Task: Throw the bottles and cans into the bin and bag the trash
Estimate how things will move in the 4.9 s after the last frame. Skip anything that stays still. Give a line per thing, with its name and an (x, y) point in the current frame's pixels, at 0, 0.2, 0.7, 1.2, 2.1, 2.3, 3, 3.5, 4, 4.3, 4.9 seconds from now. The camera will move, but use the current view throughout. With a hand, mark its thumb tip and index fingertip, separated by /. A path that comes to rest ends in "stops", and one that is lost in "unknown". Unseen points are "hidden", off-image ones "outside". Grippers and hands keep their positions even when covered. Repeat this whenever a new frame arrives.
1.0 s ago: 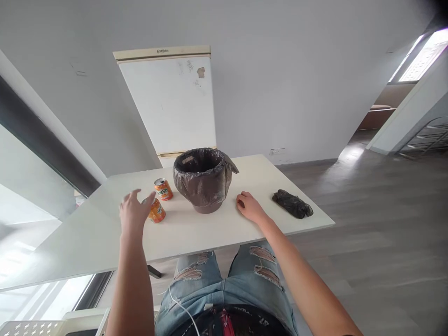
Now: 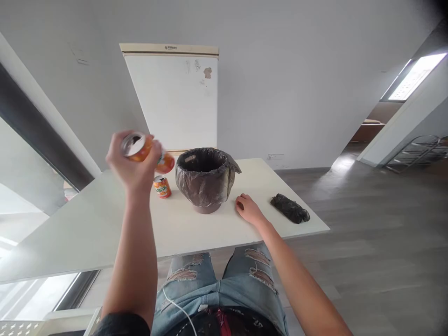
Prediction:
orange soda can: (148, 153) (188, 154) (198, 159) (203, 158) hidden hidden hidden hidden hidden hidden hidden
orange soda can: (162, 188) (162, 188) (162, 188) (162, 188) (162, 188) (163, 189) (190, 163) (190, 168) (190, 168) (190, 168) hidden
black trash bag: (206, 177) (206, 177) (206, 177) (206, 177) (206, 177) (206, 177) (206, 177) (206, 177) (204, 177) (199, 169) (207, 161)
left hand: (159, 147)/(145, 141) (200, 148)/(191, 141) (206, 160)/(197, 155) (209, 162)/(198, 156) (166, 175)/(155, 164) (169, 186)/(163, 177) (201, 165)/(196, 157) (177, 152)/(176, 161) (181, 184)/(182, 190) (161, 165)/(158, 168) (145, 153)/(143, 157)
right hand: (238, 205)/(237, 207) (238, 205)/(238, 208) (239, 205)/(237, 207) (238, 204)/(237, 207) (237, 205)/(237, 208) (238, 205)/(237, 208) (237, 205)/(237, 208) (238, 205)/(237, 208) (244, 175)/(236, 183) (235, 149)/(237, 151) (259, 148)/(263, 150)

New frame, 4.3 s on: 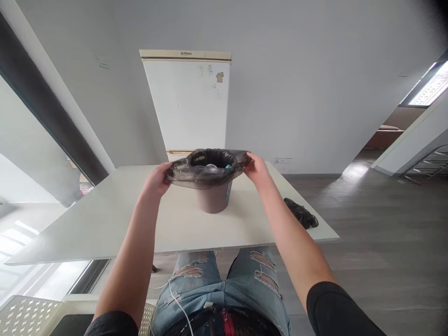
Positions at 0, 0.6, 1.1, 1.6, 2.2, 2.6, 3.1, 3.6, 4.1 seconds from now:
black trash bag: (209, 169) (218, 162) (220, 161) (220, 163) (220, 162) (220, 161) (222, 161) (225, 170) (224, 168)
left hand: (173, 163)/(171, 166) (160, 151)/(157, 155) (186, 145)/(188, 148) (170, 151)/(177, 151) (192, 149)/(199, 146) (180, 137)/(180, 143) (220, 143)/(222, 145) (231, 164)/(230, 165) (234, 161)/(231, 160)
right hand: (245, 151)/(247, 153) (269, 152)/(273, 153) (250, 151)/(251, 151) (265, 155)/(268, 156) (251, 156)/(244, 150) (266, 143)/(263, 144) (229, 143)/(231, 140) (220, 156)/(226, 152) (221, 145)/(227, 145)

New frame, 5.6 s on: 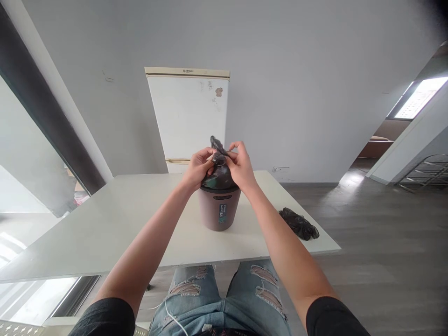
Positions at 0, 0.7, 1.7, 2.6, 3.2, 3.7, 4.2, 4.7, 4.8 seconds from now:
black trash bag: (220, 173) (216, 175) (214, 177) (215, 175) (221, 159) (235, 173) (251, 188) (268, 204) (268, 205)
left hand: (222, 157)/(217, 157) (210, 157)/(216, 155) (217, 153)/(211, 168) (217, 158)/(215, 146) (188, 188)/(191, 189) (184, 195)/(187, 200) stops
right hand: (222, 155)/(225, 151) (228, 162)/(219, 163) (215, 163)/(218, 169) (214, 173)/(216, 166) (226, 124)/(230, 135) unknown

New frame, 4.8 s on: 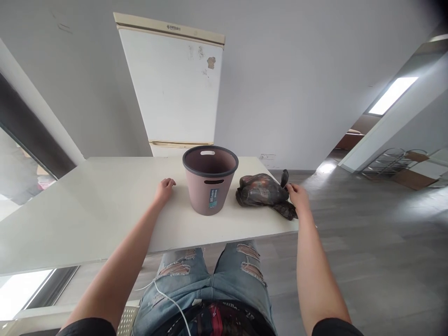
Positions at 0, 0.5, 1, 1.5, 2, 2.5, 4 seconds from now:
black trash bag: (286, 210) (292, 213) (324, 199) (223, 213) (204, 225) (205, 237) (236, 233)
left hand: (172, 182)/(175, 186) (172, 182)/(175, 186) (166, 177)/(170, 181) (208, 217)/(207, 206) (157, 210)/(160, 221) (151, 238)/(142, 223) (137, 236)/(142, 239)
right hand: (287, 184)/(285, 189) (289, 213)/(291, 210) (333, 208)/(339, 206) (250, 208)/(244, 204) (275, 214)/(270, 211) (273, 229)/(279, 248) (310, 204)/(308, 204)

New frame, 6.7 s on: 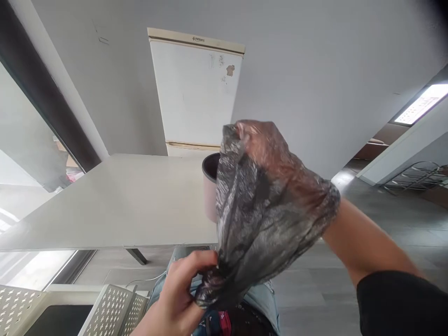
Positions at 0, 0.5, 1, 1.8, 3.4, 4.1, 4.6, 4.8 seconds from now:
black trash bag: (266, 210) hidden hidden (229, 186) (225, 187) (224, 185) (223, 178) (232, 162)
mauve plastic waste bin: (210, 185) (210, 185) (210, 185) (210, 185) (210, 185) (226, 190) (227, 182) (234, 167)
left hand: (209, 278)/(218, 269) (185, 241)/(183, 216) (202, 270)/(216, 256) (204, 164)/(208, 177) (204, 192)/(204, 179) (211, 212)/(202, 184) (211, 209)/(197, 181) (205, 201)/(198, 187)

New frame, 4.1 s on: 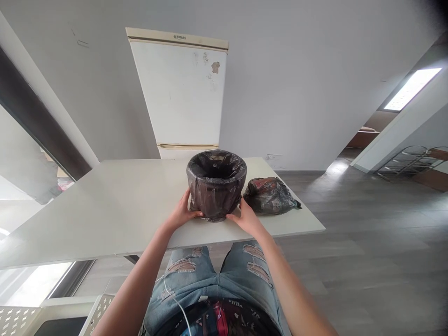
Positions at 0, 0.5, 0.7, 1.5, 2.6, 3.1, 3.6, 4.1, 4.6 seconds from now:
black trash bag: (271, 196) (271, 196) (271, 196) (271, 196) (209, 181) (211, 180) (213, 181) (209, 186) (211, 185)
black trash bag: (216, 184) (214, 177) (223, 160) (258, 155) stops
mauve plastic waste bin: (216, 189) (216, 181) (225, 165) (257, 161) stops
left hand: (204, 212)/(194, 185) (205, 210)/(188, 182) (198, 202)/(190, 188) (196, 203)/(201, 203) (209, 185)/(210, 180) (198, 180)/(205, 177) (175, 185)/(182, 176) (196, 186)/(199, 188) (196, 187)/(196, 181)
right hand: (225, 214)/(232, 191) (217, 178)/(214, 167) (223, 159)/(222, 149) (295, 169)/(289, 175) (214, 179)/(215, 182) (216, 193)/(213, 186) (227, 180)/(230, 181) (218, 185)/(217, 187) (225, 180)/(225, 174)

